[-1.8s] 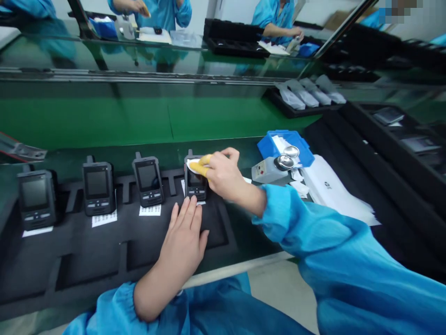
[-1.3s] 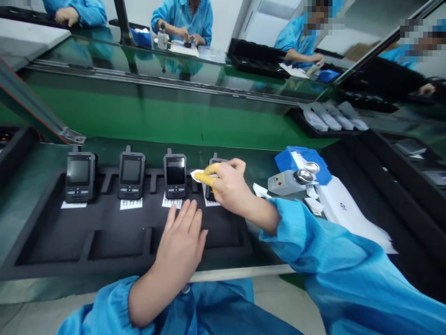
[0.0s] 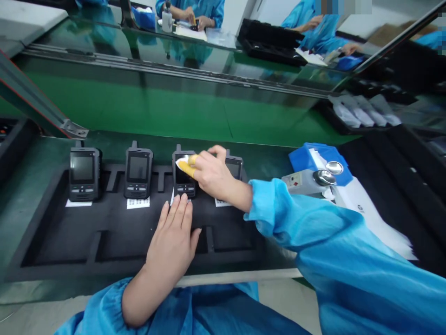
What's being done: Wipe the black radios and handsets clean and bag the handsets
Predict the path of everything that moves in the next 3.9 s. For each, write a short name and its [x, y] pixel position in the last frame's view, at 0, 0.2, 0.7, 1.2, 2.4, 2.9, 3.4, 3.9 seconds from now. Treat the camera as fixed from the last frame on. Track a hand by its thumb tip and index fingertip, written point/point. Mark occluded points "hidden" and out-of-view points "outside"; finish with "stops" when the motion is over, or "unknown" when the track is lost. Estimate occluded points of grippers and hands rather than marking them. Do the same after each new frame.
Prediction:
small white cleaning wipe: [181, 163] [183, 187] [137, 154] [128, 169] [91, 157] [82, 183] [75, 159] [96, 183]
left hand: [194, 225]/[191, 202] [193, 223]/[191, 202] [133, 223]/[143, 200] [138, 225]/[145, 200] [97, 218]/[98, 200] [100, 217]/[99, 199] [101, 217]/[98, 199] [93, 220]/[88, 195]
right hand: [188, 168]/[181, 169] [193, 192]/[181, 191] [146, 163]/[144, 167] [133, 176]/[134, 176] [96, 169]/[104, 173] [82, 184]/[95, 186] [83, 170]/[91, 173] [99, 192]/[105, 194]

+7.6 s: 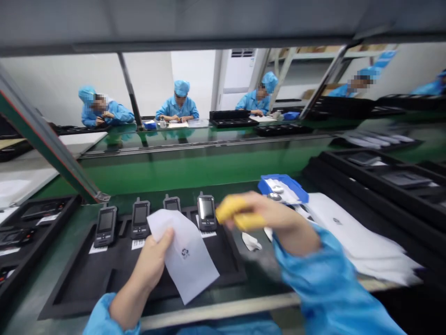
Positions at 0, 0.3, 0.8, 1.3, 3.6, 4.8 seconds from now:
black handset with screen: [206, 211] [206, 213] [213, 189] [193, 203] hidden hidden
white bag with recycling logo: [184, 252] [181, 262] [188, 271] [188, 269] [211, 238] [211, 238]
white bag with recycling logo: hidden hidden hidden hidden [333, 223] [169, 252]
left hand: [176, 229]/[179, 230] [183, 237]/[180, 236] [192, 234]/[188, 244] [199, 242]/[192, 239] [207, 192]/[202, 190] [158, 225]/[163, 227]

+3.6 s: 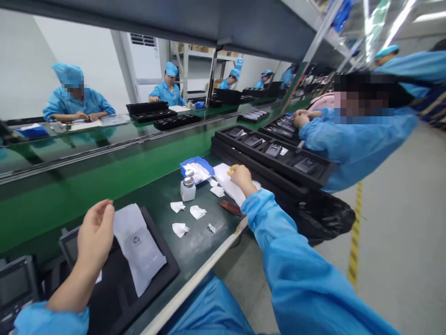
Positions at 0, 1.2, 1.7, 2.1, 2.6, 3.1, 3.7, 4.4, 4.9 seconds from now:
black handset with screen: [72, 246] [72, 246] [91, 242] [19, 227] outside [38, 253] [69, 270] hidden hidden
white bag with recycling logo: [230, 182] [44, 326] outside outside [64, 327] [68, 318] [55, 306] [77, 288] [90, 284]
left hand: [116, 202]/[114, 201] [9, 299]/[45, 284] outside/[19, 311] [38, 306]/[36, 298] [54, 299]/[59, 294] [54, 287]/[61, 291] [17, 281]/[44, 303] [53, 241]/[63, 252] unknown
right hand: [227, 166]/[229, 165] [54, 245]/[68, 233] [56, 230]/[68, 226] outside/[22, 188] outside outside/[22, 225] [29, 248]/[42, 255] [176, 168]/[174, 164] [230, 178]/[235, 176]

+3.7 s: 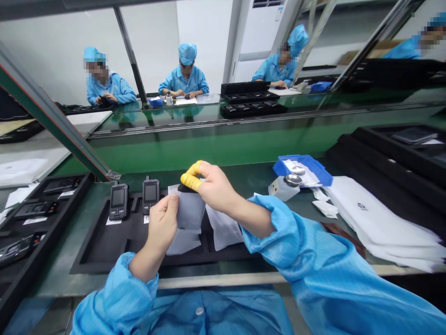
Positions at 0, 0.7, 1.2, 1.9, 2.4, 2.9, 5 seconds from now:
white bag with recycling logo: hidden hidden [358, 202] [201, 190] [137, 242] [137, 240] hidden
left hand: [178, 193]/[176, 214] [176, 179]/[177, 189] unknown
right hand: [181, 176]/[185, 184] [323, 155]/[317, 150] [361, 198]/[375, 199] [216, 204]/[217, 205] [146, 174]/[151, 175] unknown

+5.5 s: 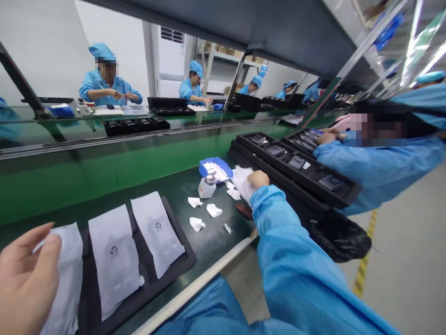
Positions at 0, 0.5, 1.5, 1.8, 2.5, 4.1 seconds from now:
white bag with recycling logo: [243, 181] [224, 163] outside outside outside outside
right hand: [246, 176]/[253, 174] [226, 156]/[225, 156] outside outside outside [139, 224]/[132, 220]

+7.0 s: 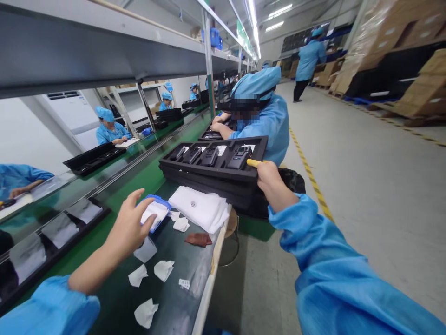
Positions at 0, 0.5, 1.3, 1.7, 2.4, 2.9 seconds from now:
black foam tray: [213, 158] [214, 173] hidden outside outside outside
black radio with belt clip: [177, 154] [168, 160] hidden hidden hidden hidden
black radio with belt clip: [192, 154] [182, 163] hidden hidden hidden hidden
black radio with belt clip: [210, 155] [199, 168] outside outside outside outside
black radio with belt clip: [239, 158] [229, 178] outside outside outside outside
left hand: [154, 211]/[155, 202] [186, 171]/[189, 174] unknown
right hand: [244, 161]/[251, 159] [245, 195]/[254, 185] outside outside outside outside

